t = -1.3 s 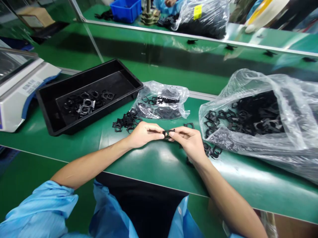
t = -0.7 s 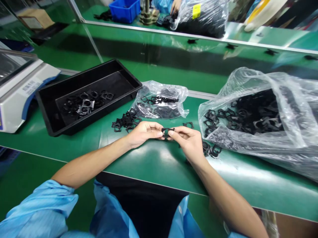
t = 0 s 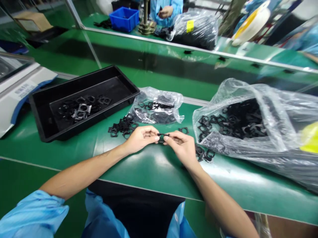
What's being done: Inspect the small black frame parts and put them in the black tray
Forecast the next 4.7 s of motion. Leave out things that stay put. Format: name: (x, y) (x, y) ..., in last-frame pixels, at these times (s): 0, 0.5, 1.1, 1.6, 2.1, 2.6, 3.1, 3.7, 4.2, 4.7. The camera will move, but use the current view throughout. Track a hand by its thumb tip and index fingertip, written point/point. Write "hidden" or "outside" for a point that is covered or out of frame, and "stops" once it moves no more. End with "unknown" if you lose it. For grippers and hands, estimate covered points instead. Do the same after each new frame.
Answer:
right hand: (161, 137)/(164, 138) (162, 141)/(159, 139) (161, 142)/(159, 144) (161, 136)/(160, 139) (163, 135)/(160, 139) stops

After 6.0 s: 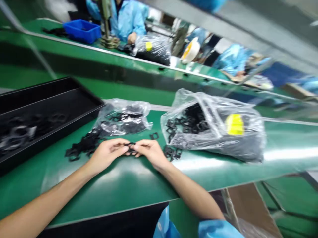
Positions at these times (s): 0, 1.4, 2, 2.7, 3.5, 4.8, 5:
black plastic frame part: (131, 149) (131, 152) (133, 147) (131, 142) (130, 143) (88, 127) outside
left hand: (132, 147)/(131, 145) (128, 153)/(124, 147) (133, 154)/(131, 148) (128, 142)/(127, 138) (124, 142)/(128, 142) (82, 128)/(85, 124) (2, 116)/(2, 111)
right hand: (133, 145)/(134, 148) (134, 158)/(136, 150) (131, 150)/(131, 148) (131, 144)/(132, 145) (132, 140)/(135, 145) (147, 132)/(144, 130) (154, 135)/(149, 132)

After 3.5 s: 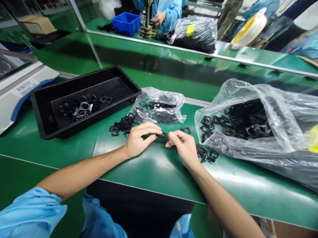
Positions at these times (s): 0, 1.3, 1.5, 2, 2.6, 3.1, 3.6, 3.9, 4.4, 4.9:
black plastic frame part: (163, 136) (129, 113) (63, 101) (64, 110) (65, 122) stops
black plastic frame part: (185, 130) (185, 131) (185, 131) (179, 130) (161, 138) (161, 143) (156, 141) (166, 138) (164, 135) (165, 134)
small black ring frame: hidden hidden hidden (135, 127) (146, 120) (161, 129) (157, 125) (160, 129) (162, 134) (164, 134)
left hand: (157, 133)/(162, 134) (125, 113)/(127, 110) (77, 96)/(77, 92) (136, 134)/(139, 130) (150, 123)/(150, 118) (161, 132)/(163, 127) (158, 128)/(160, 122) (160, 132)/(164, 126) (161, 136)/(165, 132) (162, 136)/(164, 130)
right hand: (167, 132)/(167, 138) (182, 128)/(177, 126) (186, 134)/(180, 129) (176, 133)/(175, 129) (166, 143)/(163, 131) (166, 141)/(160, 136) (158, 144)/(155, 137) (164, 139)/(160, 132) (165, 137)/(165, 131) (166, 136)/(170, 134)

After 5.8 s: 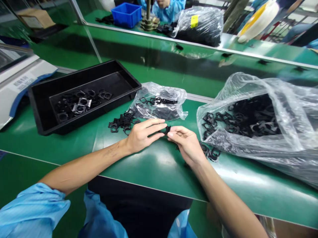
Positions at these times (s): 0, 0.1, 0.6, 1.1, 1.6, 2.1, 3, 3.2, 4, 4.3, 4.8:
left hand: (163, 133)/(168, 126) (163, 133)/(168, 126) (161, 129)/(161, 125) (162, 128)/(158, 129) (162, 127)/(159, 126) (162, 132)/(161, 132) (164, 132)/(164, 132) (164, 133)/(163, 134) (163, 133)/(164, 134) (165, 138)/(167, 136) (163, 128)/(161, 127)
right hand: (167, 133)/(171, 130) (167, 132)/(171, 131) (167, 131)/(170, 131) (166, 131)/(169, 132) (167, 132)/(168, 133) (168, 135)/(174, 140) (172, 135)/(170, 134) (172, 133)/(169, 135) (175, 130)/(169, 130) (174, 130)/(170, 130) (169, 130)/(169, 131)

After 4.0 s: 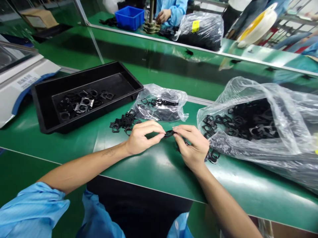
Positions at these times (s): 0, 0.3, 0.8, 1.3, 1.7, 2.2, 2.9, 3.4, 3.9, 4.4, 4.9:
left hand: (164, 134)/(165, 135) (166, 139)/(168, 137) (165, 129)/(162, 128) (167, 133)/(162, 130) (166, 133)/(165, 131) (165, 132)/(165, 130) stops
right hand: (176, 131)/(171, 131) (176, 131)/(171, 131) (170, 131)/(171, 132) stops

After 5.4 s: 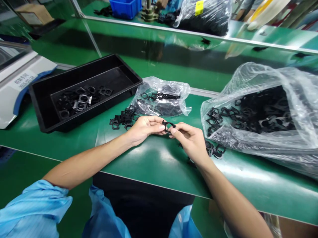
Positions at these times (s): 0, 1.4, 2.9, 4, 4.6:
left hand: (167, 127)/(166, 124) (169, 130)/(166, 128) (167, 126)/(165, 125) (163, 128)/(163, 128) (164, 120)/(167, 122)
right hand: (169, 128)/(170, 133) (168, 127)/(170, 134) (172, 129)/(172, 126) (170, 134)/(166, 129) (171, 125)/(172, 125)

